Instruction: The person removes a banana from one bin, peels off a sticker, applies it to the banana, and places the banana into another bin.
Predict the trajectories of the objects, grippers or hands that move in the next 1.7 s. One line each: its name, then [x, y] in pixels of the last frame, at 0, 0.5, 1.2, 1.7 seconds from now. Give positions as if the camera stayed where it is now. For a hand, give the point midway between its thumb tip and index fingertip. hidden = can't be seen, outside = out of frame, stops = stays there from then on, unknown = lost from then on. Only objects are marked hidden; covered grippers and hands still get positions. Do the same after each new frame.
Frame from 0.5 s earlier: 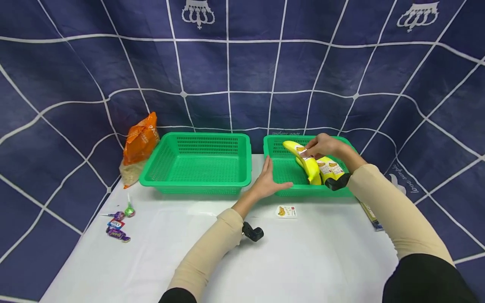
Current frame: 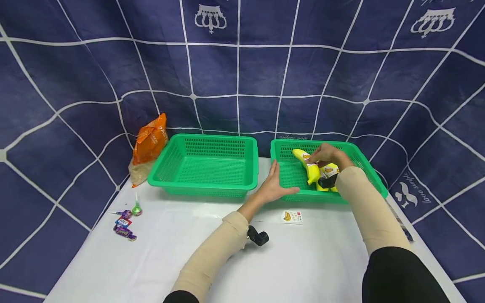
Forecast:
right hand: [307, 162] [307, 175] stops

